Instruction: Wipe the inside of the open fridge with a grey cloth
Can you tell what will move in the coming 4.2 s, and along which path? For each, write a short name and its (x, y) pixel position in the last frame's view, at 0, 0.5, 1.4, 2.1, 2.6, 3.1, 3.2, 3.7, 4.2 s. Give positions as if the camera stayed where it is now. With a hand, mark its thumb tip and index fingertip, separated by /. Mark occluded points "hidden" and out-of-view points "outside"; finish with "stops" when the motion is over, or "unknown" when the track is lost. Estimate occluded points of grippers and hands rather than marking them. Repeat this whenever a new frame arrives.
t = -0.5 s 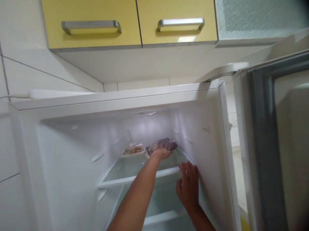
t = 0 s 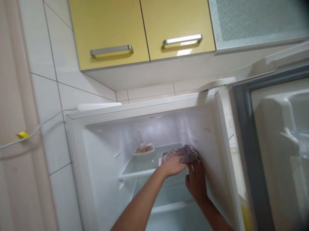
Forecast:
grey patterned cloth: (182, 155) (175, 160) (173, 143) (168, 147) (151, 161) (143, 159) (141, 158) (143, 156) (156, 155)
small white food tray: (144, 150) (144, 150) (144, 150) (144, 150) (144, 150) (144, 150) (144, 150) (144, 150) (164, 145)
left hand: (186, 166)/(190, 157) (182, 175)/(184, 159) (184, 147)/(181, 143) (176, 153)/(174, 148) (144, 172)/(151, 165) unknown
right hand: (191, 174)/(187, 163) (195, 180)/(195, 163) (193, 173)/(187, 160) stops

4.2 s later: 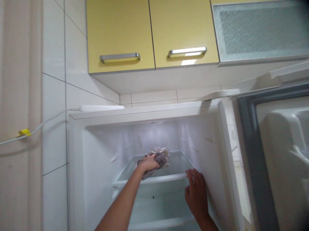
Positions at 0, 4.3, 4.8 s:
grey patterned cloth: (154, 162) (129, 152) (133, 148)
small white food tray: (163, 153) (173, 152) (173, 152)
left hand: (158, 169)/(159, 158) (139, 164)/(138, 160) (141, 159)/(140, 155)

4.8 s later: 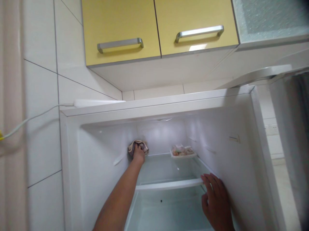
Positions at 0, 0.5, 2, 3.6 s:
grey patterned cloth: (138, 148) (129, 160) hidden hidden
left hand: (146, 159)/(145, 156) (138, 176)/(140, 172) unknown

